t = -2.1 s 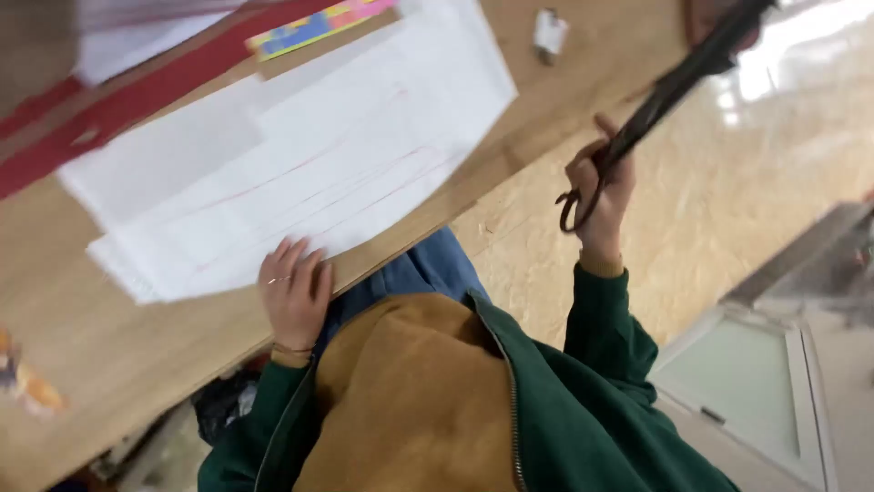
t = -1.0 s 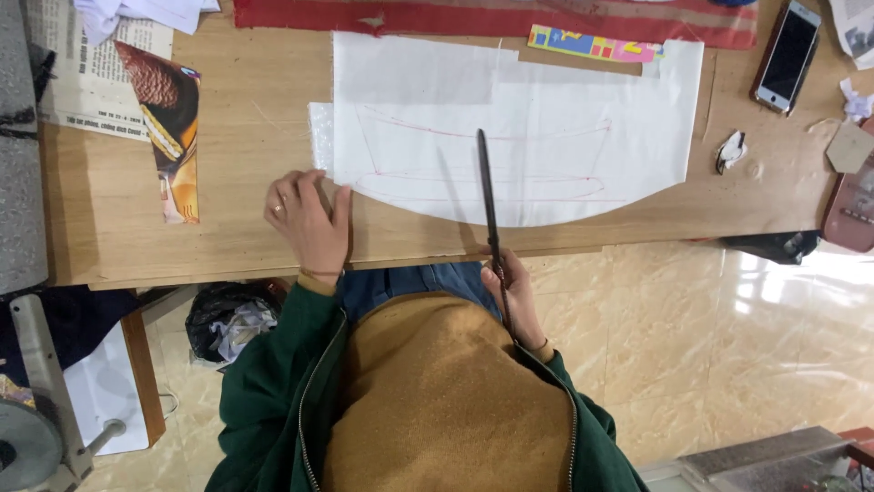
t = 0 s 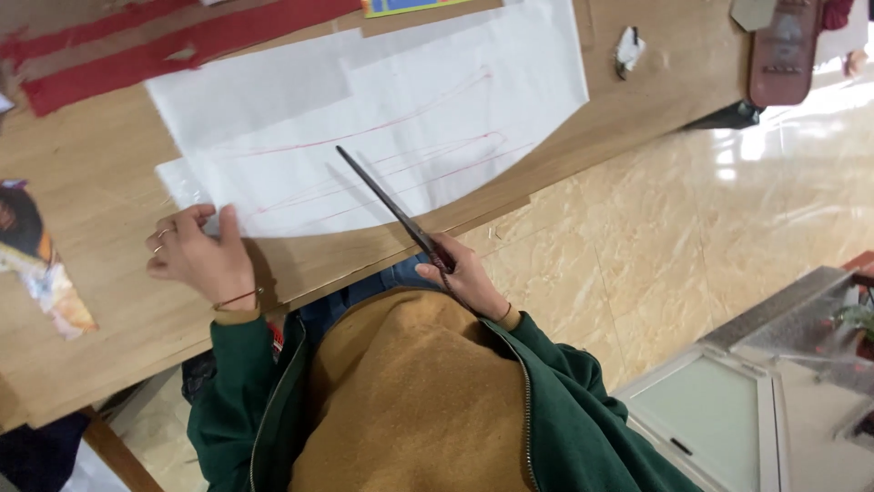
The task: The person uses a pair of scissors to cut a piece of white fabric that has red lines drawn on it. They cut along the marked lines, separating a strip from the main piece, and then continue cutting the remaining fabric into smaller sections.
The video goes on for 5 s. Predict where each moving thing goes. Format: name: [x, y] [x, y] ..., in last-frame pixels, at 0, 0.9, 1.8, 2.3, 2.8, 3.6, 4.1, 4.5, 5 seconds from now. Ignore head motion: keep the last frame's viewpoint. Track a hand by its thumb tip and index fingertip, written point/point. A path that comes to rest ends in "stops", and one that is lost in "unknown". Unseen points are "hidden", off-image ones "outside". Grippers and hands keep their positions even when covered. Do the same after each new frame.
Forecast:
large black tailor scissors: [407, 223] [458, 201] [511, 184] [554, 206] [550, 200] [539, 204] stops
left hand: [229, 209]/[212, 215] [222, 202]/[178, 197] [417, 189]/[414, 167] [451, 217]/[453, 198] [453, 204]/[460, 197] [339, 199]/[309, 183] [232, 221]/[205, 237] [227, 225]/[197, 228] [224, 222]/[189, 221]
right hand: [417, 266]/[418, 240] [465, 244]/[461, 216] [511, 225]/[512, 213] [560, 232]/[545, 228] [564, 227]/[541, 228] [553, 235]/[530, 239] [545, 234]/[522, 235] stops

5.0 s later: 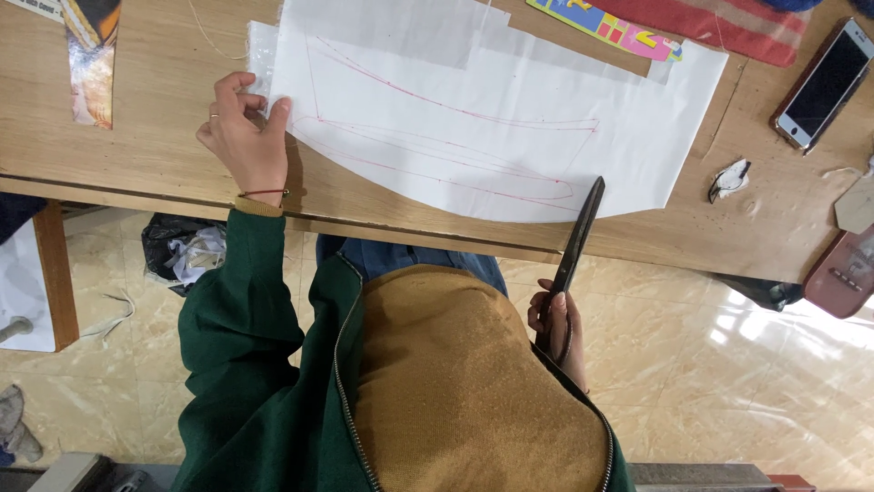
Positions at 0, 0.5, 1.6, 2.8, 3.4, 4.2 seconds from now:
large black tailor scissors: [569, 262] [569, 261] [608, 324] [615, 280] stops
left hand: [286, 102]/[256, 81] [288, 98]/[258, 82] [533, 233]/[556, 195] [563, 247]/[574, 194] stops
right hand: [560, 292]/[538, 281] [562, 292]/[538, 281] [655, 350]/[581, 323] [636, 312]/[601, 286] [623, 306]/[596, 286] [627, 302]/[602, 287]

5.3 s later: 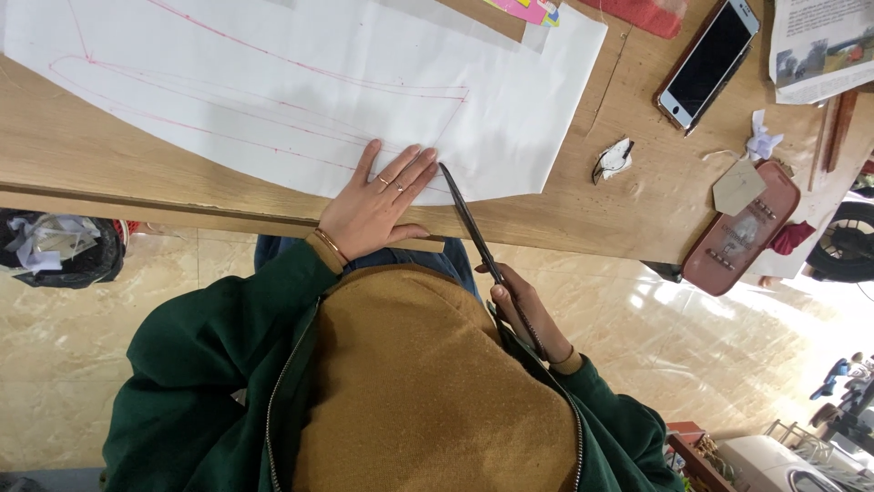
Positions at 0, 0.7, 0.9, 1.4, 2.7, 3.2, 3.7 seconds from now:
large black tailor scissors: [489, 260] [499, 253] [501, 251] [511, 243] [528, 221] [540, 206] [540, 199]
white fabric with red lines: [314, 75] [315, 77] [314, 79] [332, 81] [371, 104] [374, 111] [376, 115]
left hand: [434, 234]/[440, 164] [434, 236]/[439, 163] [434, 236]/[439, 164] [431, 241]/[434, 183] [428, 249]/[432, 192] stops
right hand: [496, 281]/[477, 272] [506, 272]/[485, 263] [509, 268]/[489, 262] [517, 260]/[499, 255] [536, 233]/[525, 239] [547, 221]/[541, 227] [552, 212]/[542, 220]

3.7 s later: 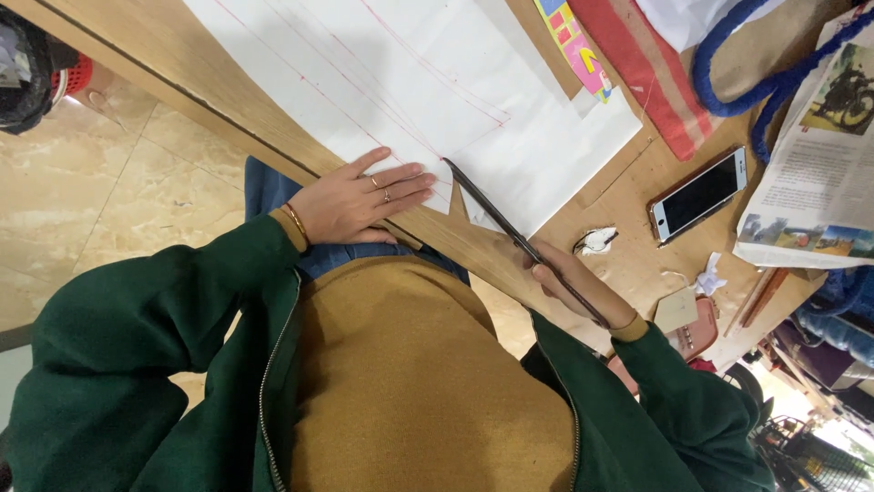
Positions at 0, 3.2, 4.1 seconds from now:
large black tailor scissors: [524, 246] [511, 251] [514, 222]
white fabric with red lines: [417, 93] hidden [395, 56]
right hand: [531, 262]/[516, 267] [509, 273]/[498, 262] [521, 236]/[510, 243]

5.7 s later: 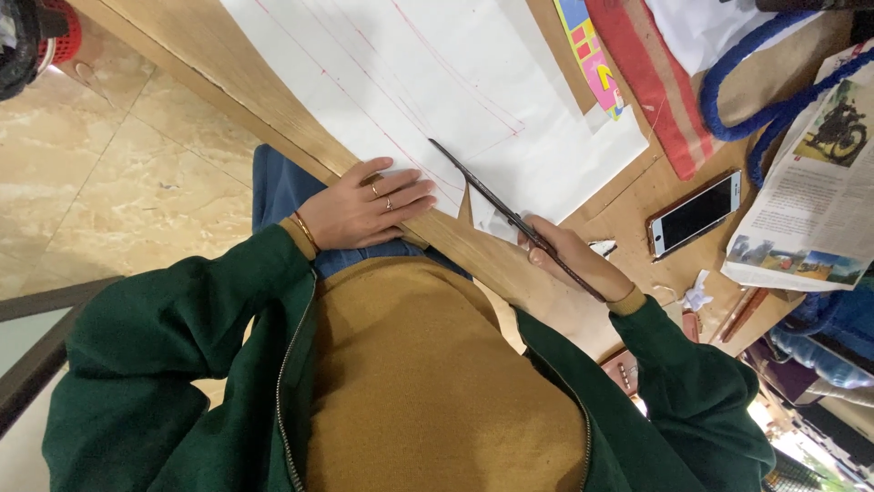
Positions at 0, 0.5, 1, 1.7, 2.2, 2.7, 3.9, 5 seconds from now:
large black tailor scissors: [516, 221] [516, 221] [503, 210] [494, 206] [477, 190] [474, 186] [442, 162] [416, 138]
white fabric with red lines: [437, 93] [434, 97] [436, 99] [436, 100] [434, 88] [429, 86] [420, 65] [370, 9]
left hand: [409, 230]/[433, 200] [406, 227]/[431, 198] [404, 226]/[432, 199] [401, 227]/[431, 199] [402, 226]/[431, 197] [402, 228]/[429, 197] [401, 228]/[425, 192] [302, 50]/outside
right hand: [521, 246]/[517, 238] [523, 247]/[520, 247] [509, 232]/[505, 232] [505, 234]/[497, 238] [482, 218]/[483, 219] [479, 214]/[481, 222] [447, 183]/[457, 205] [419, 169]/[435, 187]

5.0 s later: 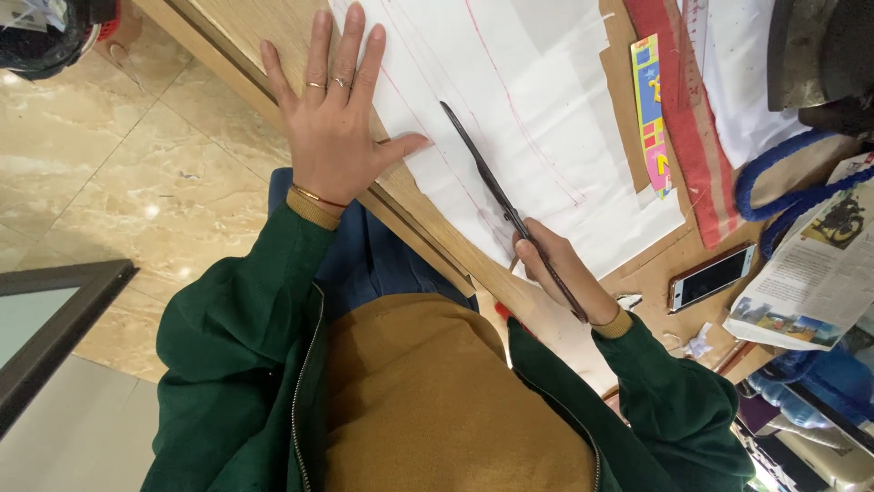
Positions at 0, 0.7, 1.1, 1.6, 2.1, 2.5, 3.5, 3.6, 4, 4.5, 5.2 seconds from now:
large black tailor scissors: [511, 212] [492, 191] [478, 172] [476, 169] [459, 142] [450, 130] [434, 112] [431, 108] [424, 98] [426, 93] [443, 72]
white fabric with red lines: [512, 120] [496, 102] [491, 90] [484, 85] [479, 75] [475, 61] [458, 33] [462, 36] [459, 25] [448, 2] outside
left hand: [443, 144]/[381, 28] [437, 140]/[377, 24] [436, 139]/[365, 18] [435, 135]/[366, 19] [439, 135]/[358, 19] [428, 133]/[360, 22] [373, 2]/outside [381, 5]/outside [385, 7]/outside outside outside
right hand: [516, 245]/[518, 254] [494, 226]/[494, 229] [478, 206]/[480, 215] [475, 200]/[481, 211] [455, 176]/[463, 188] [449, 166]/[458, 183] [431, 147]/[450, 175] [428, 143]/[445, 171] [423, 131]/[431, 161] [426, 123]/[436, 155] [444, 103]/[463, 138]

